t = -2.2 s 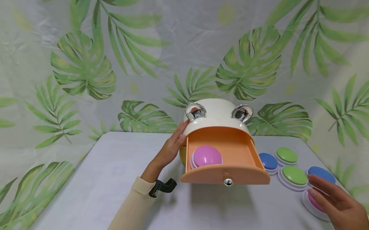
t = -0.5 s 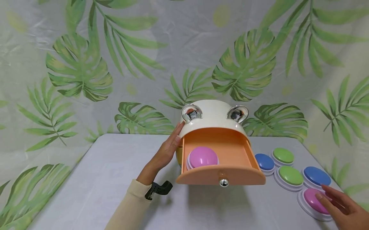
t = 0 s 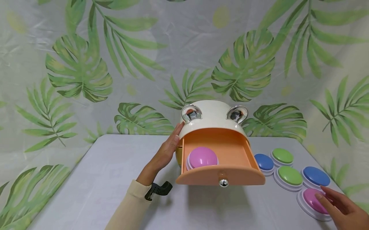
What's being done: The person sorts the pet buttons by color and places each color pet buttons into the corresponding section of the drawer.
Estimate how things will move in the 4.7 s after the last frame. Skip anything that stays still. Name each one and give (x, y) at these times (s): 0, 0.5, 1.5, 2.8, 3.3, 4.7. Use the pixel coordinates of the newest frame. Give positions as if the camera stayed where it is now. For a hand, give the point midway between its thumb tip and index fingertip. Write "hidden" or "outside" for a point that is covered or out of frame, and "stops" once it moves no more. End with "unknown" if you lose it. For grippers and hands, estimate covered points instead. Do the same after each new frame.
pink pet button: (314, 203) (314, 203) (316, 203) (316, 203) (316, 203) (320, 195)
right hand: (322, 188) (319, 189) (315, 194) (312, 199) (311, 198) (317, 187)

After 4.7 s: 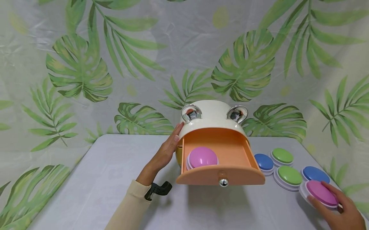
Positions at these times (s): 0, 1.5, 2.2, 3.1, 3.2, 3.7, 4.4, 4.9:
pink pet button: (320, 195) (310, 183) (287, 160) (259, 150) (257, 149) (245, 147) (235, 146) (230, 147)
right hand: (317, 187) (306, 175) (284, 157) (258, 149) (254, 148) (244, 145) (236, 146) (235, 150)

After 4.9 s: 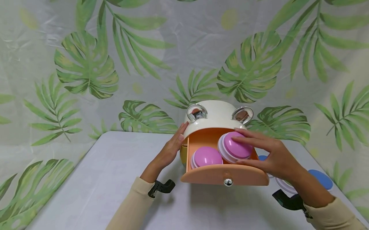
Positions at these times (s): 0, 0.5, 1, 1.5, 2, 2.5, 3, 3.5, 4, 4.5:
right hand: (241, 150) (241, 152) (239, 151) (239, 152) (239, 151) (239, 151) (241, 150) (249, 150) (257, 154) (256, 167)

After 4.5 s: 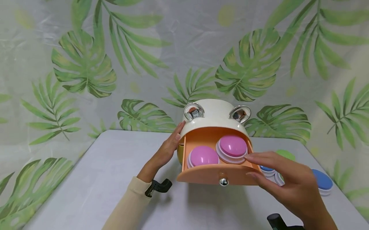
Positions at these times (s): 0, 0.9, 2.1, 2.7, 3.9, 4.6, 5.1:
orange drawer with silver knob: (220, 164) (220, 164) (220, 164) (221, 163) (218, 155) (218, 151) (217, 147)
right hand: (250, 167) (232, 189) (225, 188) (224, 186) (222, 170) (222, 161) (220, 156)

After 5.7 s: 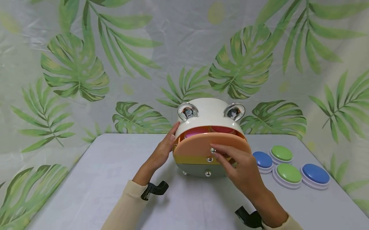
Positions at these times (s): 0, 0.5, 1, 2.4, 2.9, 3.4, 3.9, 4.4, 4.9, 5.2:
yellow drawer with silver knob: (208, 160) (208, 160) (208, 160) (208, 160) (208, 160) (208, 160) (208, 160) (208, 160) (208, 160) (215, 157)
right hand: (214, 151) (213, 146) (213, 144) (212, 142) (211, 142) (214, 144) (217, 152) (216, 157) (211, 161) (210, 162)

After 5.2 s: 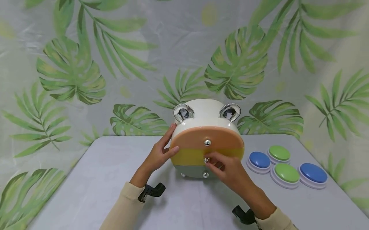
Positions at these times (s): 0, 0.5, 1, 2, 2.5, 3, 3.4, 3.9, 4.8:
yellow drawer with silver knob: (206, 157) (207, 157) (207, 158) (207, 159) (207, 160) (207, 160) (208, 162) (209, 165) (209, 170)
right hand: (207, 162) (207, 162) (207, 163) (206, 165) (205, 165) (207, 167) (207, 171) (208, 176) (209, 187)

